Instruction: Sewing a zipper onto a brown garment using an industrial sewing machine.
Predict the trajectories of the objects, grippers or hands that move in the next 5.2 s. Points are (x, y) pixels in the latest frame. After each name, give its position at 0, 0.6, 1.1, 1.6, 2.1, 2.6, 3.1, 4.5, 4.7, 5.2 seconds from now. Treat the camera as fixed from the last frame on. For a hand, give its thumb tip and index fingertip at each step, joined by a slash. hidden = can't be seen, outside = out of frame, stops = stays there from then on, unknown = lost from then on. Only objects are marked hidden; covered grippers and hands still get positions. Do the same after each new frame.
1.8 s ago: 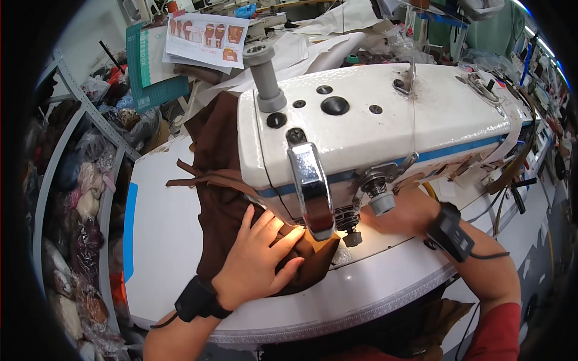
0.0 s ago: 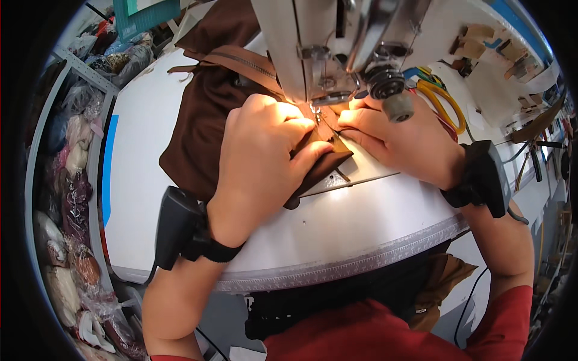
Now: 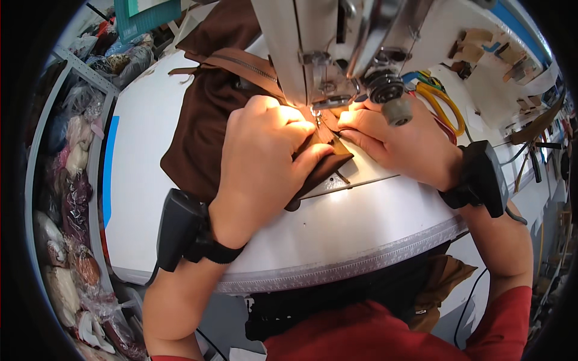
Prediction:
brown garment with zipper: (233, 105) (233, 98) (232, 100) (234, 100) (229, 101) (232, 100) (232, 104) (229, 99) (229, 94) (226, 93)
left hand: (323, 149)/(308, 133) (311, 140)/(306, 136) (305, 129)/(298, 126) (308, 124)/(301, 121) (308, 124)/(297, 125) (307, 136)/(298, 133) (303, 134)/(294, 137) (296, 126)/(292, 116) (299, 125)/(295, 113) (296, 116)/(295, 107)
right hand: (353, 136)/(361, 127) (367, 157)/(352, 139) (350, 192)/(349, 167) (343, 203)/(341, 160) (360, 147)/(375, 134) (351, 131)/(361, 120) (348, 134)/(354, 122) (366, 125)/(375, 130) (364, 152)/(371, 147) (335, 153)/(322, 135)

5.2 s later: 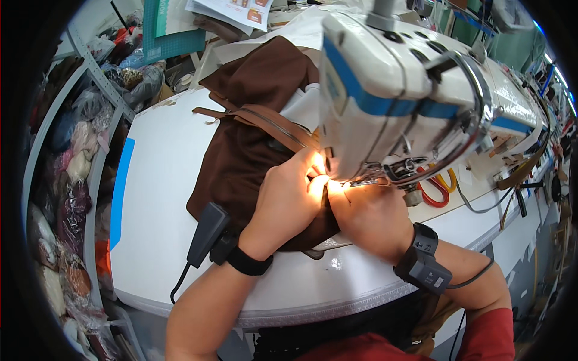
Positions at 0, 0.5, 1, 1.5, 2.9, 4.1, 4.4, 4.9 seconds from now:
scissors with red and yellow handles: (433, 183) (433, 183) (433, 183) (433, 183) (433, 183) (433, 182) (448, 245) (400, 224)
left hand: (319, 178)/(318, 169) (323, 177)/(323, 170) (321, 187)/(326, 182) (328, 187)/(319, 180) (324, 184)/(307, 188) (331, 184)/(316, 182) stops
right hand: (348, 210)/(338, 195) (362, 198)/(367, 197) (357, 198)/(366, 194) (360, 203)/(374, 205) (363, 204)/(377, 195) (446, 187)/(447, 181) (451, 259)/(453, 223) (421, 249)/(415, 210)

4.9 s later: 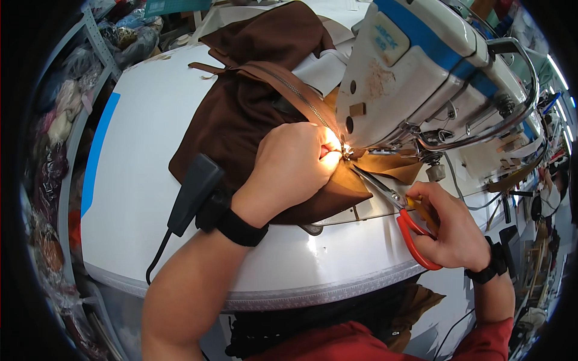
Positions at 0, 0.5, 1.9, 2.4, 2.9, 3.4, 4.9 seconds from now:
brown garment with zipper: (255, 110) (256, 112) (262, 120) (258, 121) stops
left hand: (335, 154)/(316, 155) (333, 153)/(314, 155) (333, 150)/(327, 143) (334, 148)/(328, 142) (335, 148)/(329, 142) (332, 148)/(326, 145) (335, 149)/(325, 145)
right hand: (419, 235)/(416, 194) (412, 230)/(411, 190) (416, 222)/(410, 185) stops

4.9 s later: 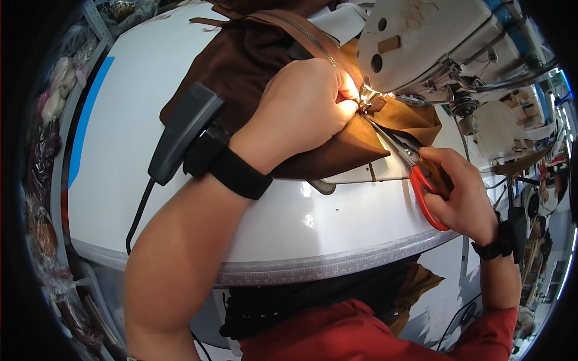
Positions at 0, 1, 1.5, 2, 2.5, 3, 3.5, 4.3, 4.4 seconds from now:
brown garment with zipper: (260, 70) (259, 71) (262, 64) (271, 35) (276, 41) (268, 43) stops
scissors with red and yellow handles: (416, 164) (420, 165) (472, 170) (474, 164) (477, 156) stops
left hand: (348, 104)/(337, 100) (350, 105)/(340, 102) (351, 107)/(342, 105) (332, 73)/(335, 68) (306, 60)/(317, 55) (308, 125)/(307, 115) (342, 166)/(341, 160) (342, 127)/(335, 117) (339, 126)/(335, 114)
right hand: (431, 191)/(426, 151) (436, 192)/(430, 154) (469, 193)/(477, 164) (439, 161)/(446, 132) (390, 148)/(391, 140) (378, 140)/(384, 148) (388, 146)/(393, 143) (372, 155)/(374, 156) (360, 156)/(360, 155)

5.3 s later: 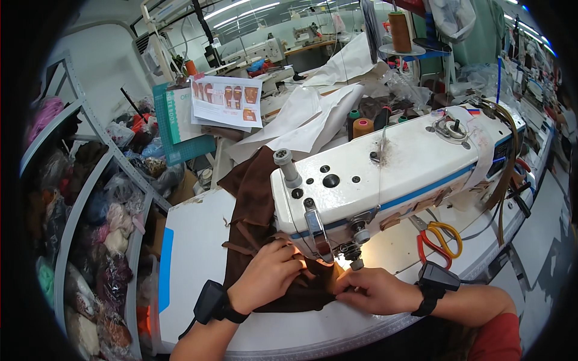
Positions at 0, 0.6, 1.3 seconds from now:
brown garment with zipper: (257, 235) (266, 257) (267, 261)
left hand: (297, 272)/(304, 266) (313, 327)/(324, 319) (305, 306)/(307, 286)
right hand: (340, 300)/(338, 293) (297, 346)/(290, 333) (366, 324)/(364, 308)

